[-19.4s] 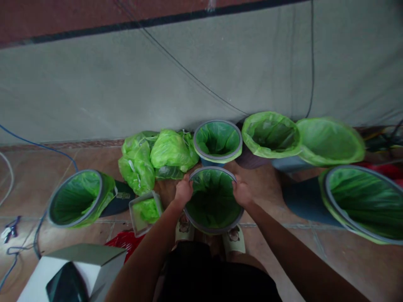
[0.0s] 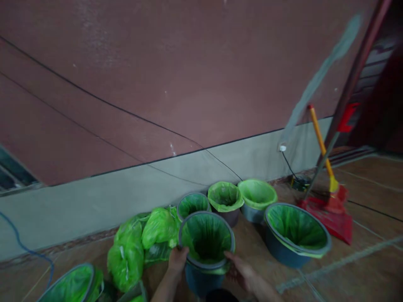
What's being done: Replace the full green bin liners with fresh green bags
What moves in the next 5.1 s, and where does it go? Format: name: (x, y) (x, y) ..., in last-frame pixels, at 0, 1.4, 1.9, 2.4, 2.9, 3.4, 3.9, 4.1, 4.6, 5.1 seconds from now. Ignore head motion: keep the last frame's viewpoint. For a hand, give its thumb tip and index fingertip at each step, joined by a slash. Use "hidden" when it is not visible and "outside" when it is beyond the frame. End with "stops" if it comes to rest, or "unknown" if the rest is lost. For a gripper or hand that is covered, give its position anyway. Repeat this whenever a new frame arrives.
teal bin with grey rim and green liner: (207, 250) (190, 251) (166, 241) (177, 241) (180, 236) (186, 230) (191, 234) (192, 234) (191, 237) (194, 234)
left hand: (190, 248)/(188, 250) (168, 255)/(172, 250) (179, 264)/(183, 252) (183, 264)/(182, 252) (181, 260)/(178, 251) (181, 255)/(177, 245) (180, 250)/(180, 244) (178, 251)/(181, 245) (176, 254)/(179, 249) (176, 251)/(180, 243)
right hand: (223, 248)/(223, 255) (206, 227)/(213, 202) (172, 293)/(185, 241) (203, 263)/(204, 241) (196, 254)/(202, 233) (203, 245)/(204, 228) (195, 238)/(200, 220) (201, 233)/(203, 225) (176, 247)/(182, 228) (184, 241)/(185, 233)

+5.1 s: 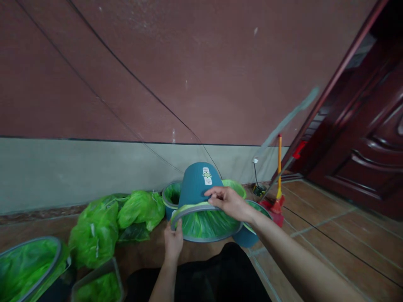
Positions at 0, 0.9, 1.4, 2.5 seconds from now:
teal bin with grey rim and green liner: (204, 203) (202, 216) (205, 210) (212, 210)
left hand: (180, 219)/(180, 215) (185, 218)/(174, 207) (185, 219)/(186, 221) (189, 220)/(189, 220)
right hand: (208, 201)/(205, 198) (210, 191)/(205, 189) (229, 204)/(229, 201) (228, 194)/(224, 196)

